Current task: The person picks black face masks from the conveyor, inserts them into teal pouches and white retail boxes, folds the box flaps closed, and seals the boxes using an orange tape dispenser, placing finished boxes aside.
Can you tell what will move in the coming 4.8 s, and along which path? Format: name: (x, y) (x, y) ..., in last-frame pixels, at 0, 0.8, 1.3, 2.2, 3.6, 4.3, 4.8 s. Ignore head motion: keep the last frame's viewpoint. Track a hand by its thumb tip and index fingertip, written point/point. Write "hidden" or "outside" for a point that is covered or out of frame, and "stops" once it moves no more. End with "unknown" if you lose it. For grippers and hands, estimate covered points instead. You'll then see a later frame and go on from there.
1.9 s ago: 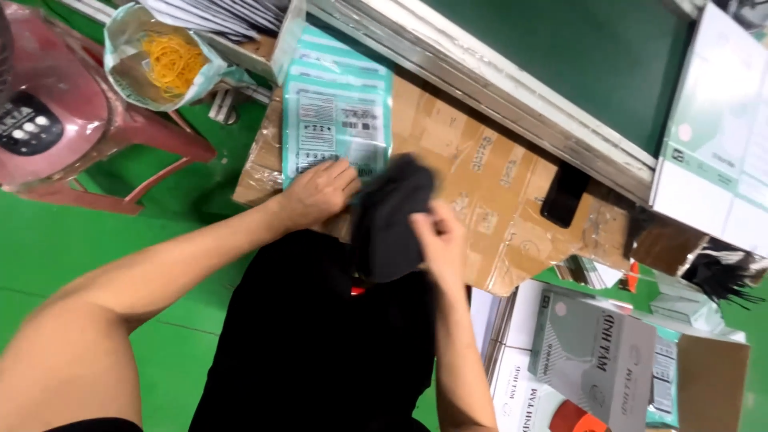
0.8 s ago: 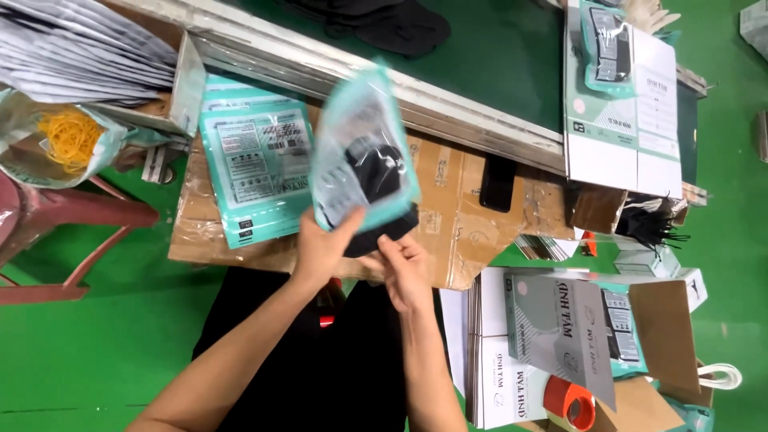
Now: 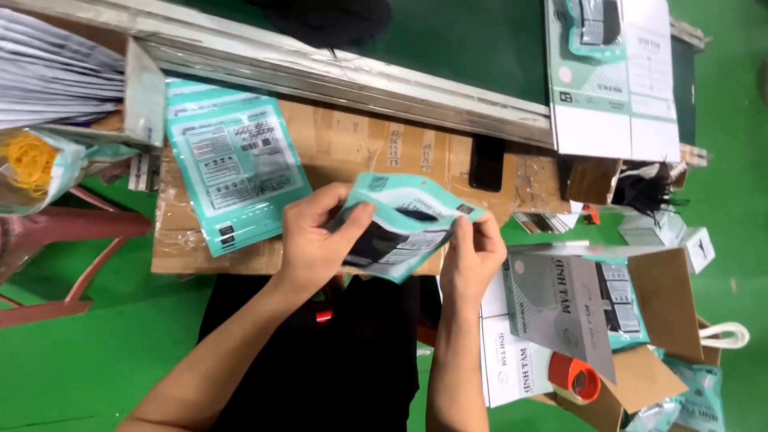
stack of black face masks: (382, 244) (391, 185) (415, 121) (550, 336) hidden hidden hidden
teal mask pouch: (402, 230) (406, 173) (451, 103) (568, 335) hidden hidden hidden
filled teal mask pouch: (595, 24) (595, 24) (491, 39) hidden hidden hidden hidden
white retail box: (594, 306) (594, 306) (594, 306) (594, 306) (598, 338) (599, 328) (590, 325)
left hand: (369, 208)/(367, 206) (391, 204)/(389, 163) (425, 147)/(426, 117) (526, 273)/(558, 260) (567, 296)/(572, 305) (555, 308)/(584, 288) (550, 299)/(579, 287)
right hand: (461, 221)/(460, 218) (437, 154)/(455, 131) (530, 119)/(531, 95) (537, 363)/(566, 320) (570, 376)/(572, 374) (653, 227)/(652, 230) (690, 231)/(693, 230)

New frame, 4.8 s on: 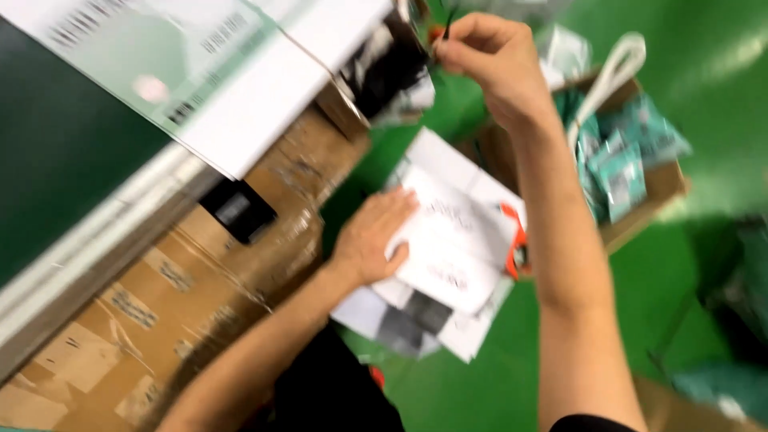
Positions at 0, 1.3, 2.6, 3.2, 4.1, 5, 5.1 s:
white retail box: (444, 246) (433, 242) (436, 230) (411, 223) (512, 164) hidden hidden
orange tape dispenser: (515, 244) (516, 256) (545, 278) (579, 297) (695, 171) (514, 282) (524, 256)
black fabric scrap: (449, 22) (440, 237) (433, 234) (433, 234) hidden hidden hidden
white retail box: hidden (453, 308) (453, 308) (453, 308) (453, 308) (480, 233) (466, 188)
left hand: (403, 241)/(414, 202) (429, 228)/(425, 199) (414, 254)/(399, 162) (371, 208)/(367, 224) (373, 168)/(399, 163) (421, 192)/(415, 178) (395, 219)/(387, 206)
right hand: (442, 42)/(444, 38) (552, 260)/(534, 251) (566, 279)/(570, 272) (578, 307)/(592, 305) (654, 182)/(683, 186) (545, 297)/(533, 274) (519, 272)/(531, 263)

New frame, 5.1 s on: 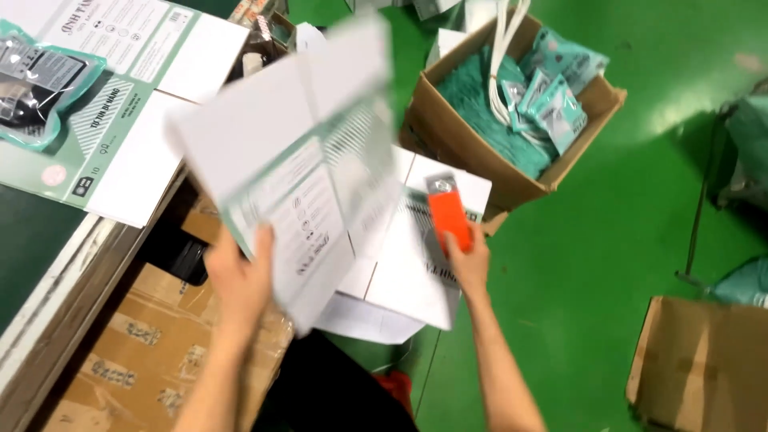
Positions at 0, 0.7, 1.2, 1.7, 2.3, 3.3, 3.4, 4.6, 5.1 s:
orange tape dispenser: (448, 216) (429, 222) hidden hidden (449, 201) (430, 217) (394, 221) (493, 245) (456, 191)
white retail box: (306, 174) (370, 251) (364, 225) (352, 228) (333, 230) (275, 286) (275, 286) (364, 233) (366, 212)
left hand: (267, 225)/(263, 215) (331, 131)/(310, 118) (300, 207)/(289, 181) (309, 249)/(283, 221) (292, 248)/(292, 207) (330, 199)/(331, 211) (272, 213)/(275, 225) (383, 282)/(422, 260) (456, 274)/(430, 268)
right hand: (449, 233)/(462, 220) (415, 270)/(400, 233) (444, 185)/(438, 177) (425, 194)/(415, 178) (427, 210)/(429, 198) (456, 204)/(445, 203) (412, 206)/(416, 209) (496, 245)/(518, 239) (439, 217)/(453, 207)

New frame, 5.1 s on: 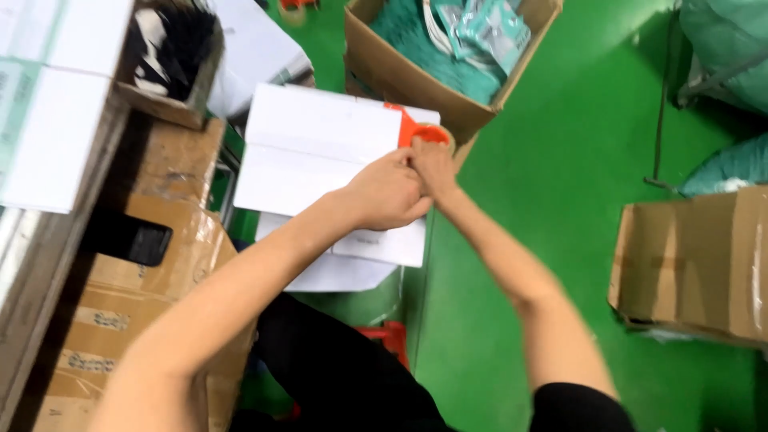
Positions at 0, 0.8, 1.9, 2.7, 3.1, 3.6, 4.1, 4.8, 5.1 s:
white retail box: (322, 154) (303, 170) (261, 223) stops
stack of black face masks: hidden hidden outside outside outside outside (146, 367) (159, 396) outside
left hand: (424, 207)/(399, 207) (225, 225)/(247, 216) outside outside outside outside (172, 415)/outside outside outside
right hand: (407, 162)/(419, 151) (385, 187)/(387, 152) (284, 298)/(267, 290) outside/(53, 418) outside outside (211, 330)/(175, 310) (148, 380)/(138, 365) outside

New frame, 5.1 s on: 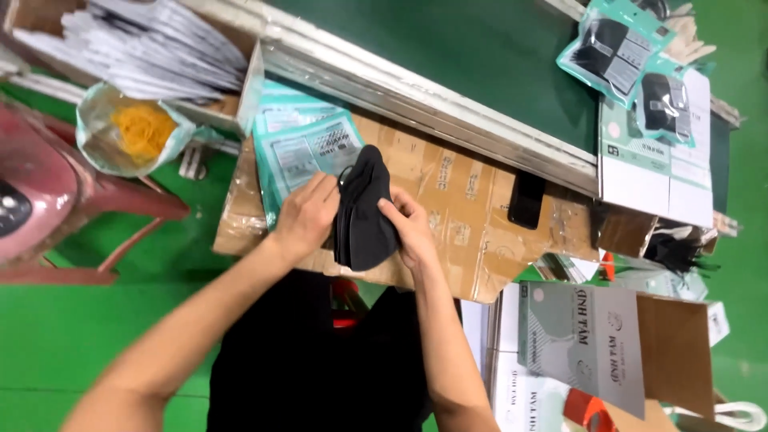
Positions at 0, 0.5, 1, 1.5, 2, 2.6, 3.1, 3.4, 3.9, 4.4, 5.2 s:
stack of black face masks: (365, 210) (394, 201) (400, 171) (425, 215) (408, 235) hidden hidden hidden hidden hidden hidden
teal mask pouch: (312, 162) (377, 136) (389, 131) (429, 191) (435, 229) (472, 209) (468, 186) stops
stack of black face masks: hidden hidden outside outside outside outside (504, 154) (432, 187) (440, 201) (405, 210) (356, 209)
teal mask pouch: hidden (293, 146) (293, 146) (293, 146) (293, 146) (293, 146) (293, 146) (293, 146) (293, 146) (293, 146) (314, 139)
left hand: (331, 202)/(334, 197) (390, 196)/(382, 194) (386, 188)/(378, 177) (427, 239)/(437, 212) (402, 183)/(396, 192) (427, 135)/(430, 70) (443, 145)/(470, 130) (359, 52)/(363, 19) (415, 191)/(416, 174) (384, 227)/(389, 179) (323, 177)/(325, 175)
right hand: (381, 203)/(380, 194) (404, 194)/(413, 187) (417, 216)/(418, 213) (436, 244)/(448, 230) (475, 224)/(476, 222) (514, 198)/(529, 193) (479, 182)/(525, 143) (434, 208)/(463, 179) (430, 217)/(456, 187) (403, 235)/(426, 201) (368, 196)/(368, 188)

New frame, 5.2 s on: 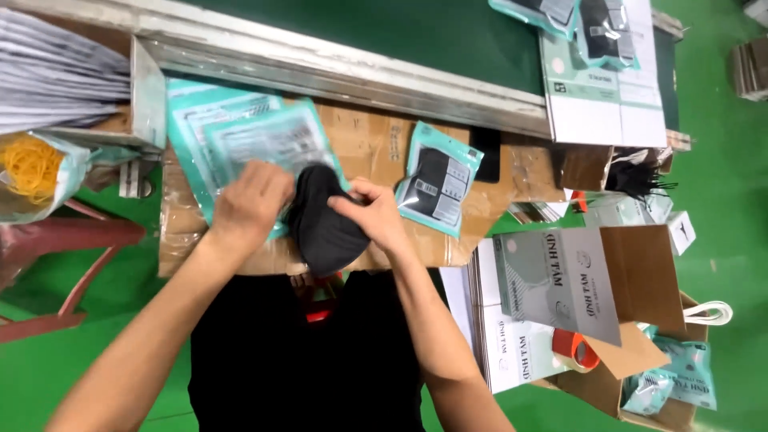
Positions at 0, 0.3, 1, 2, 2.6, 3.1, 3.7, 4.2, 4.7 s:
white retail box: (590, 288) (590, 288) (590, 288) (590, 288) (590, 288) (590, 288) (552, 294) (595, 314) (579, 325)
teal mask pouch: (437, 180) (437, 180) (437, 180) (437, 180) (492, 158) (619, 35) hidden hidden hidden
stack of black face masks: (326, 220) (360, 207) (371, 154) (399, 248) hidden hidden hidden hidden hidden
teal mask pouch: (270, 150) (324, 133) (346, 161) (410, 238) (456, 217) (554, 113) hidden hidden hidden
filled teal mask pouch: (606, 30) (606, 30) (606, 30) (606, 30) (606, 30) (606, 30) hidden hidden (581, 53)
filled teal mask pouch: hidden hidden hidden (623, 67) (623, 67) (642, 102) (683, 322) (536, 293) hidden
left hand: (287, 186)/(288, 184) (342, 214)/(326, 200) (378, 252)/(378, 248) (394, 217)/(389, 208) (440, 201)/(442, 191) (532, 97)/(535, 86) (555, 345)/(589, 326) (577, 316)/(608, 292) (513, 17)/outside
right hand: (338, 198)/(337, 189) (378, 194)/(384, 189) (384, 216)/(376, 213) (438, 222)/(437, 212) (609, 116)/(654, 121) (602, 135)/(619, 125) (691, 358)/(675, 345) (545, 307)/(550, 308) (589, 58)/(625, 51)

